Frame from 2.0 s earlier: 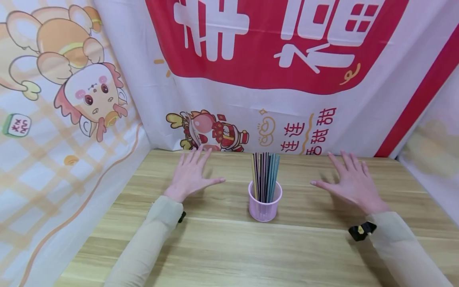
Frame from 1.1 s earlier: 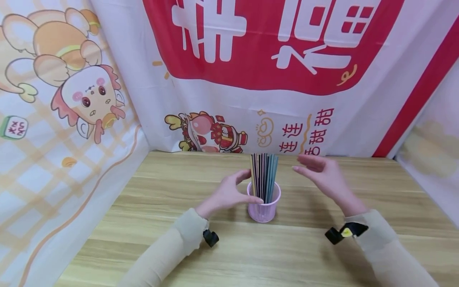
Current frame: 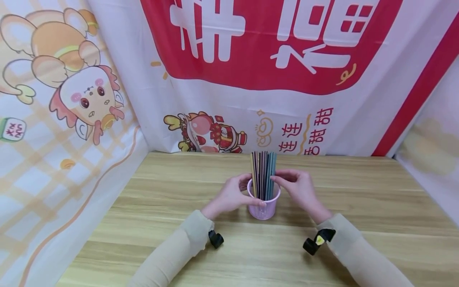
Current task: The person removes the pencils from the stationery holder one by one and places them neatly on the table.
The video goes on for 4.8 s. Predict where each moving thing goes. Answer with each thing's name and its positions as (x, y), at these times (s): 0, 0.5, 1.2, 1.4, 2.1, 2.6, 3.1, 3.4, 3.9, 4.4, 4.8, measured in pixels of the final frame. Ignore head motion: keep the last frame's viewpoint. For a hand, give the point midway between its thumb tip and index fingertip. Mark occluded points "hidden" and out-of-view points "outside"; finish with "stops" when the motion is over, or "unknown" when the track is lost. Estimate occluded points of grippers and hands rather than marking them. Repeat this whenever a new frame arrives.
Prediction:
teal pencil: (273, 176) (278, 170) (306, 141) (302, 147) (290, 178) (288, 183) stops
right hand: (269, 174) (277, 163) (306, 133) (300, 138) (285, 169) (282, 174) (282, 174) (283, 173) (283, 158) (271, 165) (270, 172)

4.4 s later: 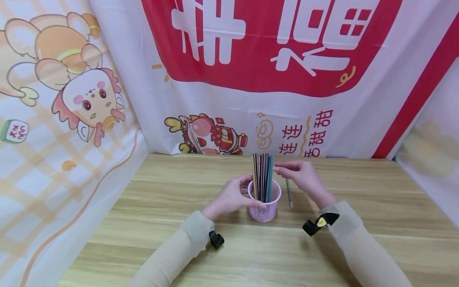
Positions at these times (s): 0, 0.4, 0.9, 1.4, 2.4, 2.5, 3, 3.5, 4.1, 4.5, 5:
teal pencil: hidden (272, 179) (271, 178) (273, 176) (285, 157) (287, 155) (299, 151) (302, 153) (300, 172) (297, 181) (297, 185)
right hand: (272, 166) (270, 173) (267, 179) (270, 172) (284, 150) (286, 149) (296, 144) (299, 147) (295, 161) (292, 172) (290, 177)

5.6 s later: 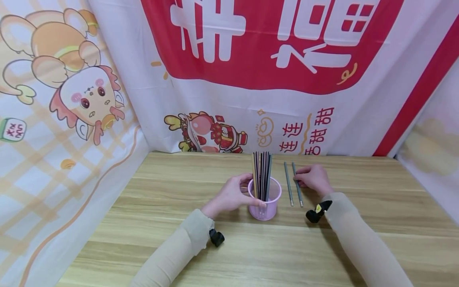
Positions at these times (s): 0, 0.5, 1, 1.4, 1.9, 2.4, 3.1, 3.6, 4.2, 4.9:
right hand: (291, 175) (291, 174) (292, 159) (284, 156) (272, 166) (265, 176) (267, 176) (269, 172) (270, 170) (275, 163)

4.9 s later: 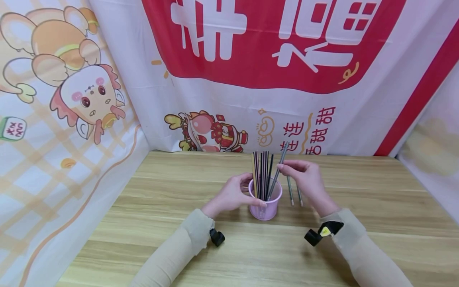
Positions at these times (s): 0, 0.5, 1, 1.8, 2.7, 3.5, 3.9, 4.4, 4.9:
teal pencil: (278, 171) (287, 160) (301, 149) (313, 146) (313, 168) (308, 183) stops
right hand: (276, 163) (286, 152) (301, 141) (311, 138) (308, 158) (301, 173) stops

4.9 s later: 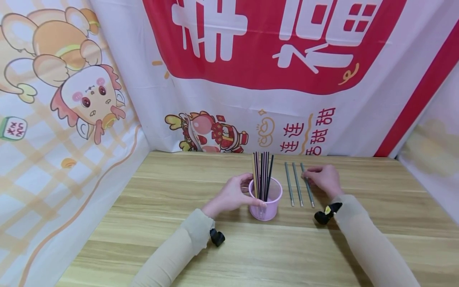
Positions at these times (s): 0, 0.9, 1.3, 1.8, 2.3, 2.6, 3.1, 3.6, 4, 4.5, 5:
black pencil: (270, 177) (270, 177) (270, 177) (270, 178) (269, 178) (270, 178) (270, 177) (270, 176) (271, 175) (274, 173) (289, 158)
right hand: (301, 171) (290, 149) (279, 159) (268, 174) (265, 176) (266, 175) (266, 174) (267, 171) (269, 170) (272, 164) (290, 148)

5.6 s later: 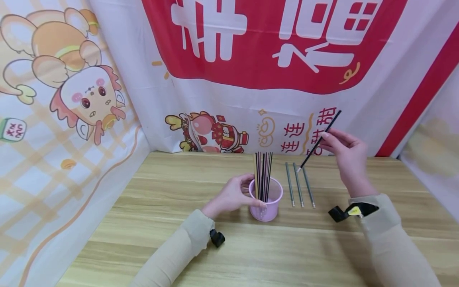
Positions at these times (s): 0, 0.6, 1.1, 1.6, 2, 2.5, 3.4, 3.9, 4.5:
black pencil: (319, 140) (323, 151) (322, 166) (322, 179) (320, 182) stops
right hand: (320, 131) (324, 139) (319, 152) (316, 165) (314, 170) (313, 173) (315, 167) (318, 146) (302, 143)

